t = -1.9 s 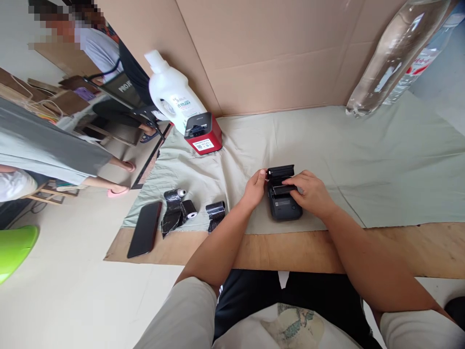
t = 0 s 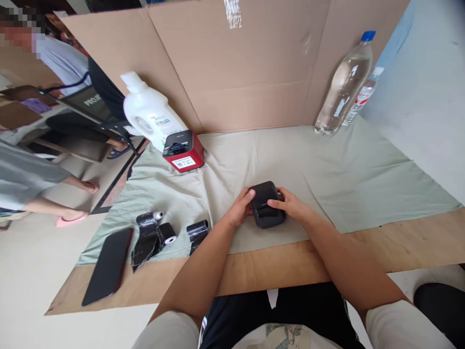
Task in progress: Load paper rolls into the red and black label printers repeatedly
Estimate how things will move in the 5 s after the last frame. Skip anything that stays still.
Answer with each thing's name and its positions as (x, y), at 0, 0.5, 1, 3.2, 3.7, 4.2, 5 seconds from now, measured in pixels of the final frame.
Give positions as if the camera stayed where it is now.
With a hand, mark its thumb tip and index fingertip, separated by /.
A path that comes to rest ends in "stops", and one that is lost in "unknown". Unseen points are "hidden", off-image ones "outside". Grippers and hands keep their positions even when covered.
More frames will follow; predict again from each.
black label printer: (267, 205) (305, 172) (334, 147) stops
red label printer: (184, 152) (184, 152) (184, 152) (267, 186) stops
left hand: (257, 189)/(260, 190) (266, 196)/(263, 201) (267, 201)/(266, 202) (273, 197)/(254, 180) (252, 181)/(246, 177) (249, 194)/(242, 172) (267, 181)/(273, 177)

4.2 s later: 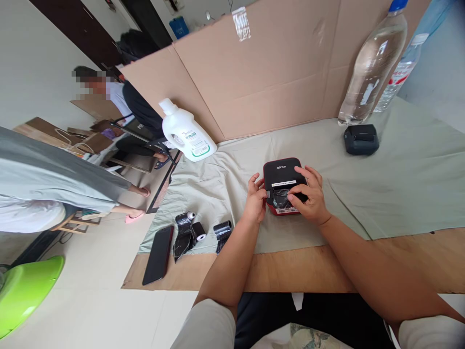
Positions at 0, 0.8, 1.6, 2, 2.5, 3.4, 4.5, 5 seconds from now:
black paper roll with white core: (185, 218) (185, 218) (185, 218) (185, 218) (185, 225) (280, 188) (285, 186) (286, 184)
black marbled paper roll: hidden (287, 181) (209, 194) (203, 210) stops
left hand: (266, 196)/(259, 174) (284, 182)/(290, 178) (216, 200)/(219, 191) (200, 213)/(203, 203) (194, 218)/(196, 214) (291, 179)/(293, 174) (285, 171)/(289, 174) (268, 168)/(269, 157)
right hand: (290, 194)/(289, 196) (304, 190)/(298, 176) (302, 190)/(296, 179) (301, 190)/(295, 179) (301, 190)/(294, 180) (303, 189)/(300, 174) (304, 188)/(296, 177) (297, 197)/(294, 199)

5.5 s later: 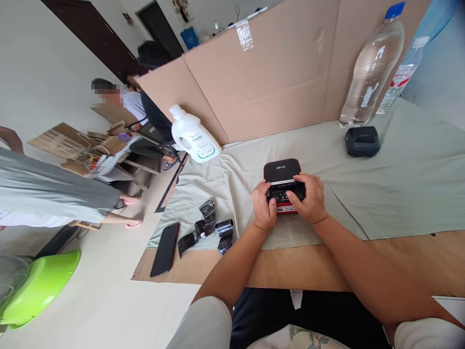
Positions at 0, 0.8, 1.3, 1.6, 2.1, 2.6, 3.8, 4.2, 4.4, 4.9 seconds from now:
black label printer: (362, 142) (362, 142) (362, 142) (362, 142) (362, 142) (362, 142) (284, 197) (292, 200) (294, 200) (295, 203)
red label printer: (284, 187) (279, 185) (232, 158) (218, 160) stops
left hand: (273, 200)/(271, 185) (271, 199)/(261, 180) (220, 156)/(224, 155) (203, 157)/(206, 159) (264, 198)/(261, 187) (275, 219)/(274, 204) (267, 191)/(264, 182) (273, 195)/(272, 181) (275, 195)/(274, 181) (277, 197)/(276, 183)
right hand: (288, 191)/(294, 178) (301, 179)/(292, 178) (278, 199)/(277, 190) (278, 200)/(276, 193) (286, 192)/(292, 180) (324, 242)/(322, 220) (276, 210)/(288, 184) (285, 203)/(291, 183) (288, 203)/(293, 182) (291, 203)/(294, 181)

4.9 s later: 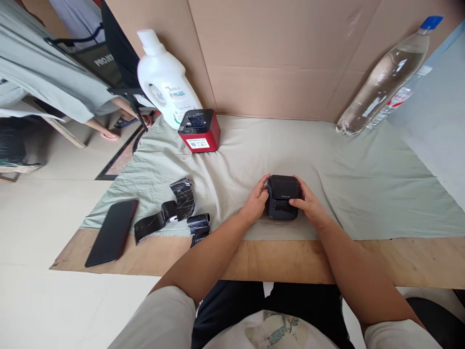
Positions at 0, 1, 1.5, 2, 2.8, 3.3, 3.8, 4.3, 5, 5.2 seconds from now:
black label printer: (283, 197) (283, 205) (283, 209) (283, 208) (283, 208) (282, 205) (282, 206) (283, 205) (285, 206) (289, 210)
black and white paper roll: hidden (284, 202) hidden hidden (286, 189) (174, 225) (173, 227) stops
black paper roll: (198, 222) (198, 222) (198, 222) (198, 222) (198, 222) (198, 222) (200, 221) (250, 214) (283, 203) (287, 201)
left hand: (270, 189)/(269, 173) (272, 192)/(275, 188) (296, 208)/(289, 204) (284, 203)/(285, 198) (282, 196)/(284, 188) (173, 230)/(174, 217) (196, 222)/(202, 215) (254, 219)/(257, 205) (286, 201)/(284, 200) (278, 191)/(277, 189)
right hand: (287, 197)/(289, 175) (293, 186)/(295, 189) (293, 186)/(294, 189) (293, 186)/(294, 189) (291, 187)/(294, 189) (291, 186)/(293, 188) (291, 187)/(292, 189) (291, 187)/(291, 188) (295, 182)/(290, 179) (308, 178)/(290, 177)

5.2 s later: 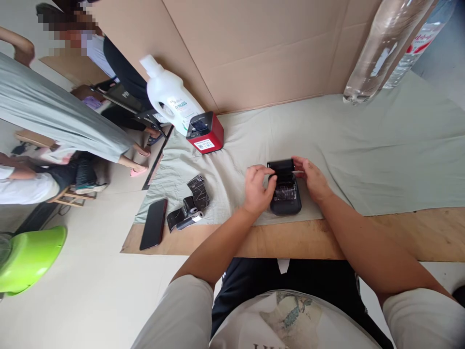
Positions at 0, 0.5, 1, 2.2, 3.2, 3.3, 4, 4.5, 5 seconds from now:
black label printer: (285, 191) (286, 193) (283, 199) (358, 117) stops
red label printer: (206, 133) (206, 133) (206, 133) (206, 133) (207, 131) (211, 133) (281, 164) (282, 166) (279, 163)
left hand: (274, 175)/(274, 173) (277, 185)/(272, 174) (282, 197)/(276, 174) (285, 195)/(284, 195) (217, 133)/(187, 126) (219, 132)/(191, 124) (297, 187)/(261, 162) (261, 171)/(259, 153) (264, 171)/(252, 146)
right hand: (304, 158)/(290, 160) (284, 179)/(290, 179) (284, 196)/(281, 175) (362, 107)/(369, 103) (270, 179)/(269, 183) (271, 178)/(270, 181) unknown

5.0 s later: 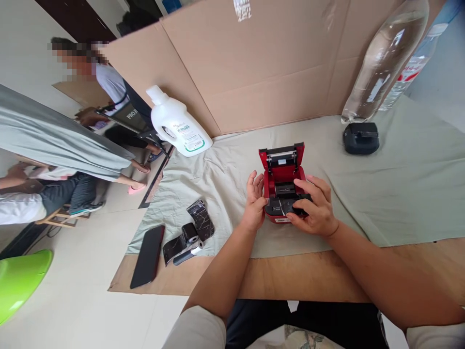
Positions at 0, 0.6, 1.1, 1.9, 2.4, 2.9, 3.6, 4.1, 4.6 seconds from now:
red label printer: (284, 189) (290, 195) (291, 196) (289, 194) (287, 188) stops
black paper roll with white core: (285, 189) (287, 186) (288, 186) (288, 179) (161, 217) (170, 219) stops
black marbled paper roll: (197, 207) (197, 207) (197, 207) (197, 207) (197, 207) (197, 207) (278, 192) (286, 188) (285, 190)
left hand: (270, 199)/(256, 171) (282, 184)/(289, 178) (283, 190)/(288, 180) (288, 185)/(295, 173) (185, 218)/(183, 209) (188, 213)/(193, 199) (278, 201)/(287, 189) (289, 190)/(289, 186) (269, 158)/(269, 141)
right hand: (286, 213)/(294, 210) (318, 193)/(306, 186) (318, 194)/(304, 188) (321, 198)/(311, 189) (359, 249)/(352, 239) (345, 257)/(343, 247) (296, 272)/(292, 221) (300, 212)/(293, 213) (302, 216)/(295, 214)

